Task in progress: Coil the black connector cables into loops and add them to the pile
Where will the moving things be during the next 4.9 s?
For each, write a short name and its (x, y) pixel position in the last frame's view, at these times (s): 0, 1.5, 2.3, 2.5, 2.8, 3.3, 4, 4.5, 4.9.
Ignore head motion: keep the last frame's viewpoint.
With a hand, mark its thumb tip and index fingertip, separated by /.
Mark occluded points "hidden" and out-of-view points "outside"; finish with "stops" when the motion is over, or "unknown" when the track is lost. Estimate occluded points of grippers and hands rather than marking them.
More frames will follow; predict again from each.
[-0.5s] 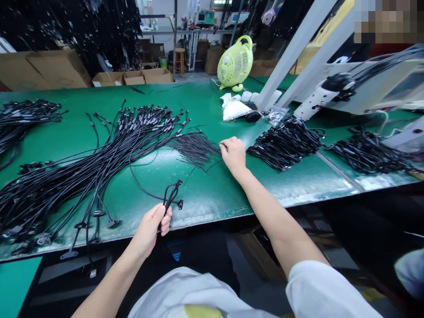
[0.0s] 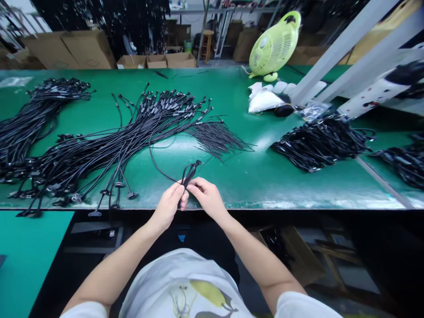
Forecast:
black connector cable: (186, 181) (182, 194) (194, 195) (185, 189) (198, 190) (258, 159) (287, 147) hidden hidden
black connector cable: (150, 144) (150, 144) (150, 144) (150, 144) (150, 144) (148, 150) (158, 162) (158, 164) (153, 155)
thin black twist tie: (187, 184) (176, 193) (189, 196) (180, 189) (198, 190) hidden hidden hidden hidden
left hand: (186, 185)/(191, 185) (168, 198)/(183, 196) (185, 200)/(194, 191) (184, 193)/(188, 187) (200, 194)/(199, 179) (186, 191)/(184, 181) (175, 196)/(173, 191) (144, 228)/(151, 218) (113, 228)/(128, 228)
right hand: (192, 185)/(190, 188) (176, 190)/(181, 197) (184, 201)/(187, 207) (200, 202)/(193, 202) (206, 190)/(205, 187) (265, 161)/(263, 161) (279, 150)/(278, 139) (155, 169)/(152, 169) (149, 146)/(152, 149)

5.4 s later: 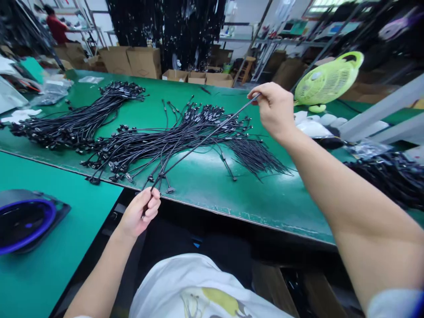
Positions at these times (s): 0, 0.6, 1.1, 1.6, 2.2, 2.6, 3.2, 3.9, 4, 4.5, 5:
black connector cable: (232, 117) (193, 182) (180, 172) (202, 191) (205, 200) (211, 204) (214, 215) (217, 234) (218, 231) (226, 224) (221, 203)
left hand: (151, 190)/(153, 197) (190, 194)/(196, 195) (157, 178)/(167, 171) (208, 198)/(213, 203) (203, 186)/(210, 206) (211, 202)/(215, 218) (229, 228)/(224, 234) (227, 228)/(219, 241) (230, 229)/(223, 239) (236, 224)/(231, 233) (234, 201)/(230, 211)
right hand: (254, 95)/(243, 101) (222, 207)/(223, 210) (255, 180)/(249, 181) (225, 228)/(232, 234) (229, 183)/(223, 191) (234, 185)/(228, 192) (233, 186)/(227, 197) (225, 234)/(229, 234) (227, 230)/(229, 232) (237, 229)/(237, 229) (284, 160)/(274, 161)

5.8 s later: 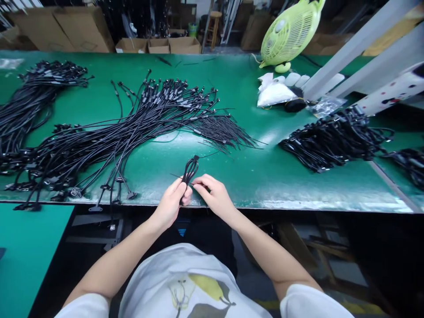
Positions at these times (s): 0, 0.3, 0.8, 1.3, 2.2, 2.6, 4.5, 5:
black connector cable: (187, 177) (171, 170) (181, 197) (192, 207) (172, 211) (186, 195) hidden hidden
black connector cable: hidden hidden hidden hidden hidden hidden (147, 138) (158, 130)
thin black twist tie: (185, 180) (170, 175) hidden hidden (173, 211) (186, 196) hidden hidden
left hand: (189, 180)/(193, 184) (173, 173)/(180, 173) (176, 202)/(185, 201) (185, 220)/(183, 222) (161, 178)/(185, 187) (189, 198)/(191, 186) (123, 172)/(123, 168) (103, 229)/(115, 226)
right hand: (195, 186)/(192, 188) (210, 160)/(206, 154) (179, 209)/(177, 204) (187, 217)/(194, 219) (182, 202)/(183, 209) (193, 192)/(193, 197) unknown

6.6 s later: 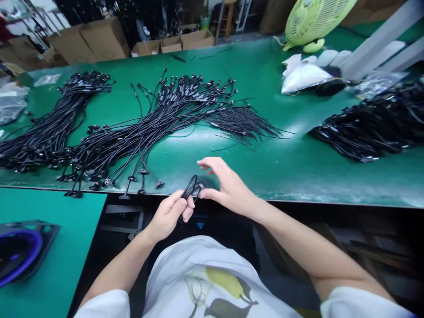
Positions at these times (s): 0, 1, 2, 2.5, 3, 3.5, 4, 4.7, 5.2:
black connector cable: (190, 192) (212, 207) (207, 186) (205, 182) (208, 185) (215, 186) (208, 179) (208, 175) (202, 178)
thin black twist tie: hidden hidden hidden hidden (266, 130) (278, 137) (205, 187) (205, 185) (205, 183)
left hand: (187, 198)/(194, 207) (206, 209)/(208, 221) (205, 189)/(204, 199) (205, 180)/(206, 188) (208, 185)/(209, 193) (214, 187)/(216, 196) (205, 186)/(209, 176) (209, 195)/(205, 173) (194, 184)/(215, 191)
right hand: (198, 189)/(197, 184) (230, 175)/(214, 182) (274, 141)/(263, 142) (278, 127)/(274, 126) (274, 128)/(270, 131) (286, 132)/(280, 134) (213, 194)/(207, 194) (209, 190)/(206, 192) (212, 178)/(213, 187)

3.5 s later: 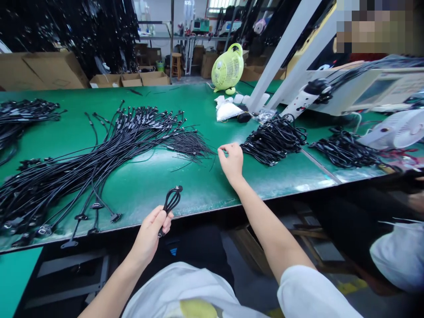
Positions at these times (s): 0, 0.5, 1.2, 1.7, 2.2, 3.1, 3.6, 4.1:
black connector cable: (168, 207) (163, 201) (163, 197) (155, 202) (162, 214) (289, 134) hidden hidden
thin black twist tie: (215, 156) (161, 209) (159, 207) (158, 206) (162, 211) hidden hidden hidden
left hand: (167, 208)/(172, 216) (161, 208)/(166, 198) (164, 217)/(161, 195) (145, 209)/(169, 212) (164, 218)/(165, 202) (161, 217)/(166, 206) (164, 215)/(172, 209) (39, 173)/(34, 164)
right hand: (219, 152)/(216, 154) (168, 215)/(165, 217) (164, 212)/(164, 214) (162, 200)/(166, 208) (165, 204)/(169, 213) (284, 136)/(279, 135) unknown

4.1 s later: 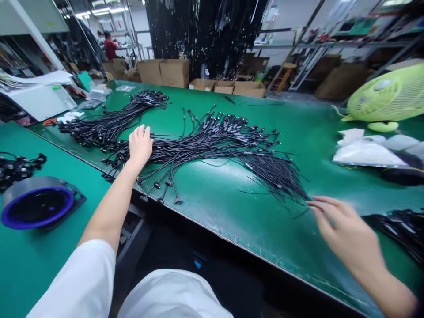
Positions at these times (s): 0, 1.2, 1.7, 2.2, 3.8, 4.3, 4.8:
black connector cable: hidden (200, 173) (211, 222) (199, 190) (222, 223) (221, 231) (216, 241)
left hand: (152, 141)/(151, 134) (170, 199)/(178, 199) (189, 215)/(194, 232) (179, 185)/(192, 187) (216, 234)/(214, 245) (222, 240)/(221, 250) (221, 261)/(226, 252)
right hand: (315, 209)/(306, 208) (288, 223)/(283, 221) (254, 227)/(252, 228) (279, 237)/(266, 224) (230, 226)/(227, 220) (236, 219)/(223, 220) (233, 228)/(216, 220)

